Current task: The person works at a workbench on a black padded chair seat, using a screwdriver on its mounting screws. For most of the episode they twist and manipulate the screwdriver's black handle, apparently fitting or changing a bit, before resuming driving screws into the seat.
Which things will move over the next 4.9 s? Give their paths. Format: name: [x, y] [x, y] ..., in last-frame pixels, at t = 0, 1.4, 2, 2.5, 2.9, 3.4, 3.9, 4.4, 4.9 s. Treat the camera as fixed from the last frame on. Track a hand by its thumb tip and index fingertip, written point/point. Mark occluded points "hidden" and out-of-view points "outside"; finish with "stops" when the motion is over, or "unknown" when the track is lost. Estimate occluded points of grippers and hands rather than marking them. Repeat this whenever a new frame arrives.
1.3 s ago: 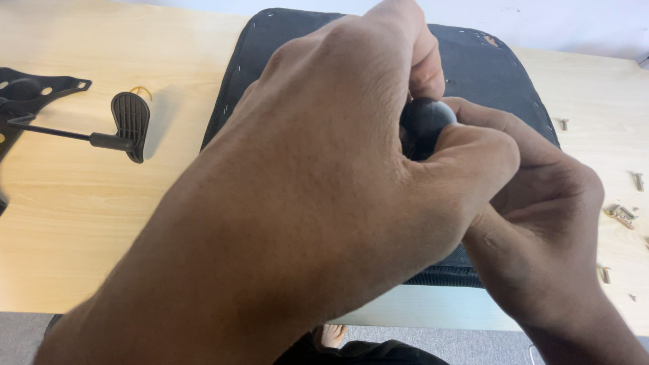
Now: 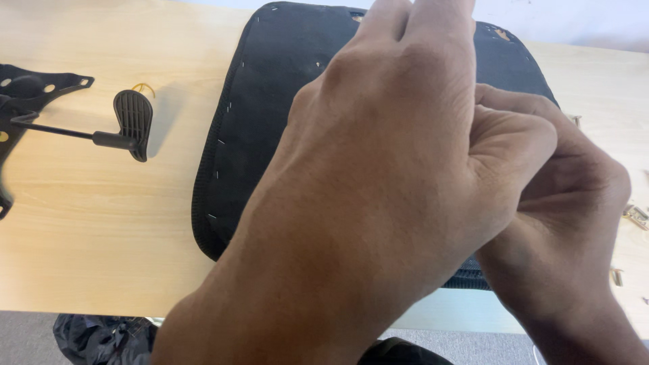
black-handled screwdriver: hidden [478, 103] [479, 105] [480, 107] [483, 112] [487, 119] [490, 109] [478, 120] [449, 134]
left hand: [521, 116]/outside [500, 120]/[486, 71] [489, 123]/[461, 82] [502, 129]/[464, 84] [513, 109]/[493, 72] [510, 114]/[492, 76] [530, 129]/[496, 82] [507, 143]/[466, 106] [501, 160]/[457, 91]
right hand: [433, 166]/[455, 109] [472, 162]/[480, 97] [454, 145]/[472, 73] [441, 159]/[459, 86] [495, 147]/[495, 79] [453, 180]/[463, 113] [490, 170]/[497, 78] [497, 166]/[495, 89] [439, 185]/[450, 119]

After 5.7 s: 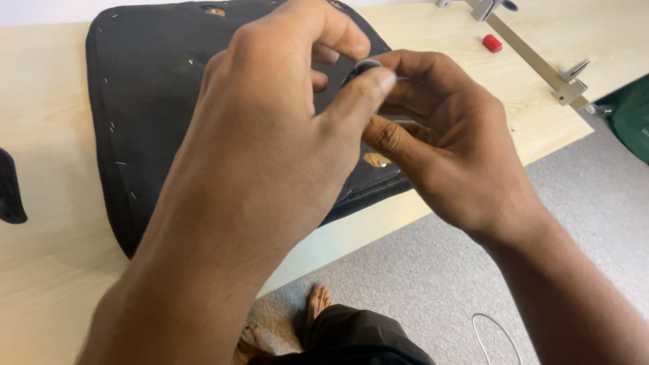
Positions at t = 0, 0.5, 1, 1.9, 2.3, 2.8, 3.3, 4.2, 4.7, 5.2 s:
black-handled screwdriver: [360, 75] [350, 96] [357, 99] [353, 107] [357, 121] [360, 120] [368, 121] [384, 135] [413, 113] [438, 124]
small metal screw: hidden hidden hidden hidden hidden hidden hidden [314, 208] [310, 204] [311, 176]
left hand: [382, 81]/[362, 52] [372, 94]/[345, 49] [355, 135]/[345, 107] [363, 148]/[347, 139] [371, 166]/[333, 162] [364, 171]/[332, 168] [370, 167]/[348, 163] [321, 211]/[311, 209] [318, 202]/[306, 208] [320, 207]/[309, 217]
right hand: [366, 129]/[368, 73] [348, 129]/[347, 78] [380, 102]/[365, 32] [374, 65]/[362, 24] [360, 109]/[351, 75] [377, 89]/[362, 63] [396, 93]/[372, 60] [385, 142]/[370, 121] [417, 106]/[405, 80] [425, 90]/[423, 56]

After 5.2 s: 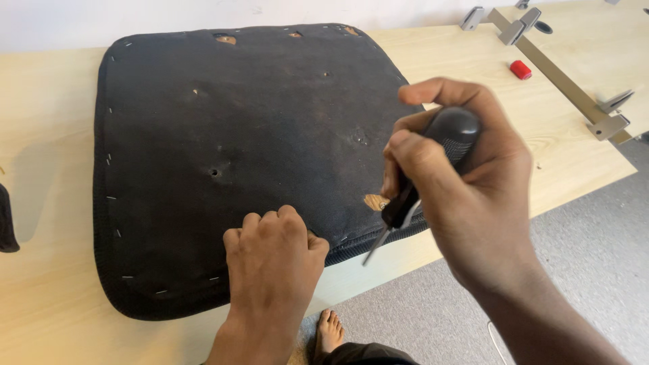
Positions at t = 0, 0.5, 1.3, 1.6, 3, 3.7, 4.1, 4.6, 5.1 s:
black-handled screwdriver: [418, 177] [392, 238] [347, 224] [369, 224] [459, 214] [487, 142] [448, 155] [438, 165] [447, 169]
small metal screw: [296, 209] [297, 178] [311, 167] [327, 154] [420, 177] hidden hidden hidden hidden
left hand: [307, 237]/[295, 248] [306, 186]/[285, 166] [308, 175]/[323, 158] [326, 161]/[332, 152] [434, 169]/[417, 178] [335, 195]/[323, 184] [353, 220]/[348, 203] [353, 218]/[348, 210] [352, 211]/[345, 206]
right hand: [405, 142]/[404, 105] [336, 168]/[338, 176] [331, 168]/[319, 166] [350, 172]/[342, 175] [426, 185]/[418, 179] [512, 88]/[499, 115] [536, 96]/[481, 137] [496, 114]/[466, 148] [499, 117]/[472, 154]

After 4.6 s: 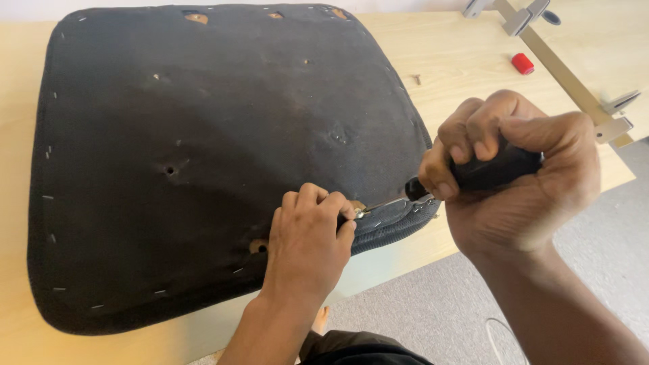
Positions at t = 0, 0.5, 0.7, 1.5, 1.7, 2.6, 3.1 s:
black-handled screwdriver: [464, 177] [475, 182] [478, 186] [483, 187] [474, 182] [477, 190] [469, 178]
left hand: [353, 225]/[348, 216] [352, 218]/[344, 211] stops
right hand: [549, 119]/[505, 159] [550, 122]/[509, 166] [554, 130]/[512, 168] [552, 132]/[515, 173] [548, 126]/[515, 168] [577, 136]/[501, 177] [545, 125]/[501, 164]

